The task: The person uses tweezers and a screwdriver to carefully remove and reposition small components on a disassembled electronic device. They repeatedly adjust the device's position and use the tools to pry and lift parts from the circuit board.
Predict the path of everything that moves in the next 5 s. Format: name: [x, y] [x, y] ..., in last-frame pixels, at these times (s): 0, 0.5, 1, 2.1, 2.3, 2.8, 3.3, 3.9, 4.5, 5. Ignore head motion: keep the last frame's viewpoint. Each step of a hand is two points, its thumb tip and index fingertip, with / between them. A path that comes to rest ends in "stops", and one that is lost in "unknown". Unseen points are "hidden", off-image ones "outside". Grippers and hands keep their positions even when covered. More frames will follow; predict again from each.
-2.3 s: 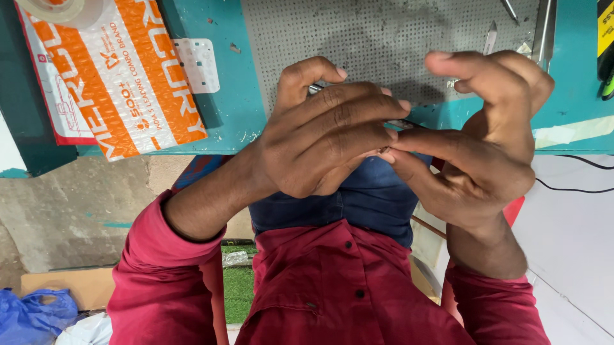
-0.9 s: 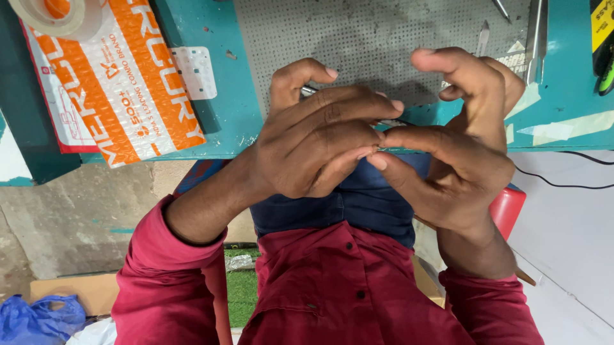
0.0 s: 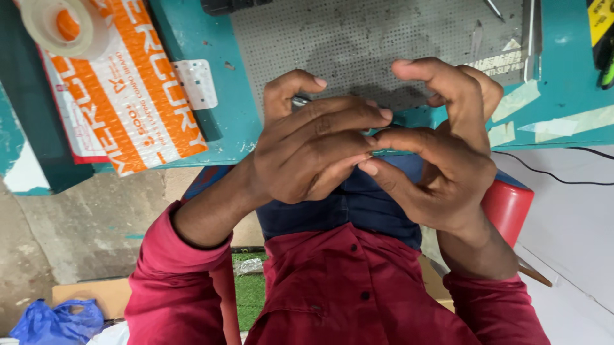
disassembled smartphone: [355, 127] [357, 127] [367, 124] [353, 114] [360, 107] [357, 105] [348, 99] [341, 97] [335, 93] [335, 94]
metal tweezers: [532, 34] [532, 34] [532, 34] [532, 34] [532, 34] [524, 114] [514, 198] [425, 191] [430, 189] [424, 187]
left hand: [370, 154]/[364, 140] [372, 157]/[371, 147] [371, 149]/[377, 147] [366, 119]/[369, 115] [369, 122]/[371, 119] [365, 121]/[376, 122] [357, 109]/[375, 112] [359, 122]/[371, 114] [356, 132]/[364, 107] [358, 132]/[364, 108]
right hand: [353, 164]/[372, 139] [364, 158]/[377, 143] [430, 131]/[446, 122] [530, 60]/[549, 32] [521, 57]/[543, 31] outside [544, 216]/[535, 191] [427, 184]/[452, 175] [424, 174]/[447, 166] [421, 172]/[444, 162]

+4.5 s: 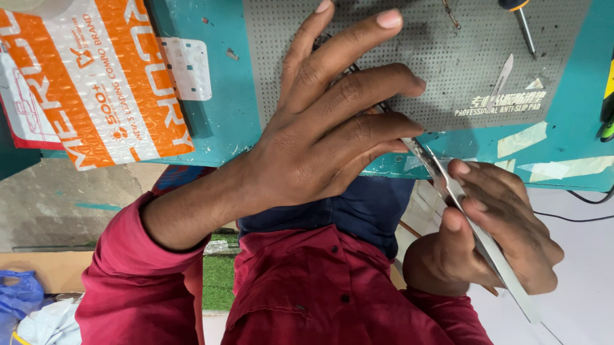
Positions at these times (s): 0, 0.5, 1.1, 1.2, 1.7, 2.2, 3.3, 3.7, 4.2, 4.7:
metal tweezers: [485, 241] [482, 240] [487, 238] [488, 238] [491, 241] [488, 246] [481, 232] [493, 225] [498, 237] [473, 241]
right hand: [450, 206]/[474, 201] [449, 204]/[473, 197] [447, 197]/[473, 195] [454, 197]/[478, 196] [451, 193]/[476, 191] [447, 195]/[476, 194] [441, 191]/[468, 186] [449, 189]/[475, 179] [453, 198]/[480, 184] [438, 203]/[467, 202]

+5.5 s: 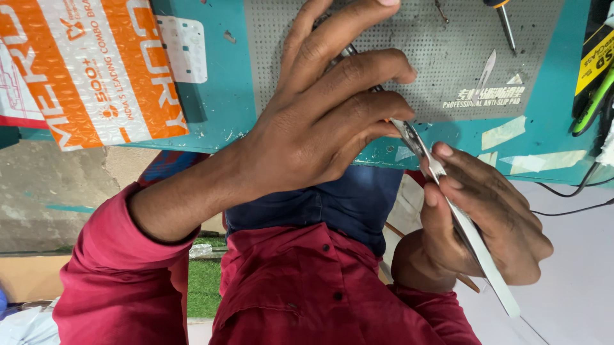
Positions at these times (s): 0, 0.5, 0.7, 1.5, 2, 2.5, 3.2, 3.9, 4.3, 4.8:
disassembled smartphone: [376, 91] [378, 93] [380, 89] [369, 113] [398, 112] [389, 113] [383, 94] [395, 95] [387, 93] [384, 104]
metal tweezers: [464, 220] [464, 224] [464, 224] [512, 201] outside [560, 73] stops
green and black toothbrush: [597, 98] [597, 98] [597, 98] [597, 98] [597, 98] [526, 151] [462, 201] [473, 245] [468, 204] [455, 165]
left hand: [390, 142]/[406, 111] [395, 142]/[402, 113] [388, 142]/[401, 113] [400, 128]/[396, 115] [403, 120]/[410, 102] [368, 113]/[415, 95] [363, 103]/[424, 83] [358, 113]/[426, 90] [353, 111]/[418, 83] [360, 114]/[419, 85]
right hand: [432, 179]/[453, 180] [433, 182]/[453, 182] [435, 181]/[455, 183] [503, 186]/[524, 175] [570, 106]/[569, 115] outside [454, 198]/[472, 200] [473, 228]/[487, 233] [467, 206]/[478, 211] [470, 175]/[475, 183]

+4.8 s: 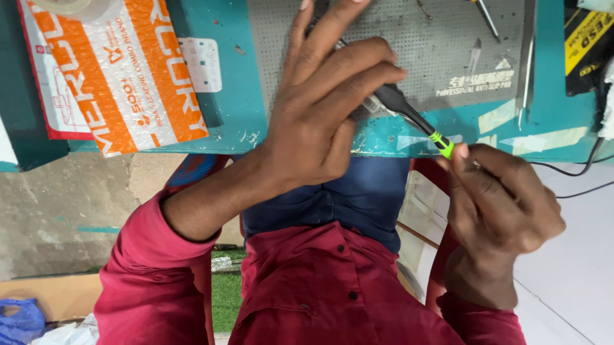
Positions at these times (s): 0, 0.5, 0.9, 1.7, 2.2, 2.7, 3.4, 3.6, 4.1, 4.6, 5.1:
disassembled smartphone: [366, 92] [377, 89] [381, 91] [382, 95] [381, 93] [372, 86] [370, 87] [370, 87] [369, 86] [371, 88] [366, 91]
metal tweezers: [527, 58] [527, 58] [527, 58] [527, 58] [576, 165] [455, 185] [471, 168] [475, 172] [466, 179] [480, 165] [483, 143]
green and black toothbrush: [443, 146] [461, 167] [445, 139] [559, 52] stops
left hand: [348, 103]/[394, 72] [346, 101]/[400, 65] [343, 105]/[399, 47] [376, 100]/[392, 78] [375, 102]/[401, 74] [374, 98]/[396, 77] [369, 98]/[395, 75] [372, 97]/[396, 73] [370, 96]/[394, 76] [375, 99]/[390, 87] [364, 97]/[391, 77]
right hand: [459, 154]/[463, 160] [471, 173]/[479, 175] [454, 146]/[462, 155] [509, 90]/[539, 81] [596, 166]/[598, 156] [451, 190]/[477, 196] [466, 173]/[495, 180] [473, 172]/[504, 180] [466, 181]/[492, 186] [476, 166]/[500, 173] [480, 139]/[493, 149]

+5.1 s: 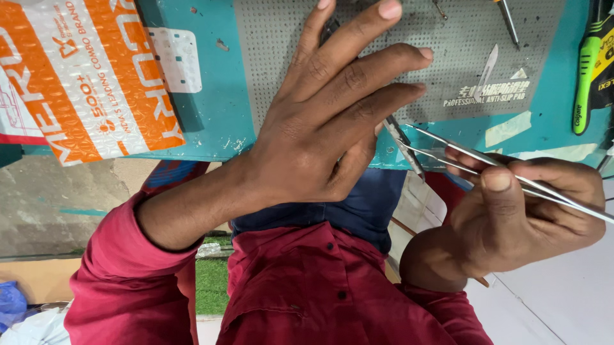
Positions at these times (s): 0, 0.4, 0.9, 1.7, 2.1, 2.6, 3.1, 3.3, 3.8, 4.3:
metal tweezers: [508, 177] [519, 183] [455, 216] [458, 221] [455, 221] [458, 218] [456, 220] [459, 219] [458, 215] [462, 215]
left hand: [375, 111]/[409, 92] [372, 113]/[418, 74] [386, 109]/[429, 71] [386, 114]/[425, 76] [391, 120]/[425, 93] [389, 117]/[426, 88] [389, 119]/[423, 89] [383, 118]/[423, 87] [383, 118]/[421, 85] [379, 118]/[423, 82]
right hand: [502, 168]/[513, 177] [524, 187]/[539, 184] [448, 231]/[474, 231] [448, 223]/[471, 222] [442, 220]/[463, 220] [448, 225]/[470, 221] [444, 218]/[464, 216] [452, 224]/[472, 221] [450, 217]/[472, 215] [454, 218]/[477, 216]

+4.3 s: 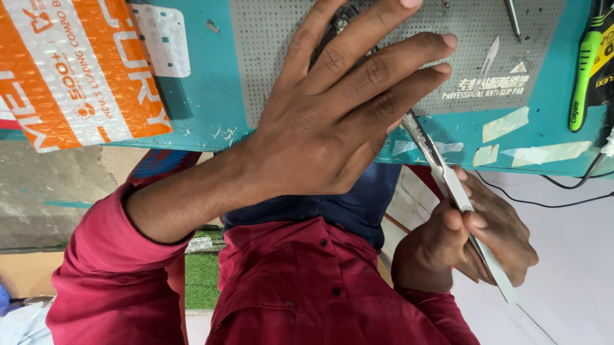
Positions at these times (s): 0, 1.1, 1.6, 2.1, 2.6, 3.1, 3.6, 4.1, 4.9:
metal tweezers: [466, 211] [475, 197] [495, 189] [465, 208] [497, 179] [497, 181] [492, 184] [495, 191] [473, 151]
left hand: [385, 109]/[433, 72] [393, 113]/[437, 69] [400, 113]/[443, 72] [394, 113]/[439, 73] [396, 112]/[439, 85] [398, 137]/[397, 111] [399, 136]/[380, 125] [402, 138]/[392, 125] [318, 103]/[287, 110]
right hand: [457, 214]/[480, 212] [474, 205]/[494, 201] [495, 202]/[509, 190] [457, 213]/[481, 205] [498, 184]/[503, 175] [499, 199]/[518, 181] [498, 204]/[514, 185] [496, 212]/[517, 198] [447, 143]/[468, 154]

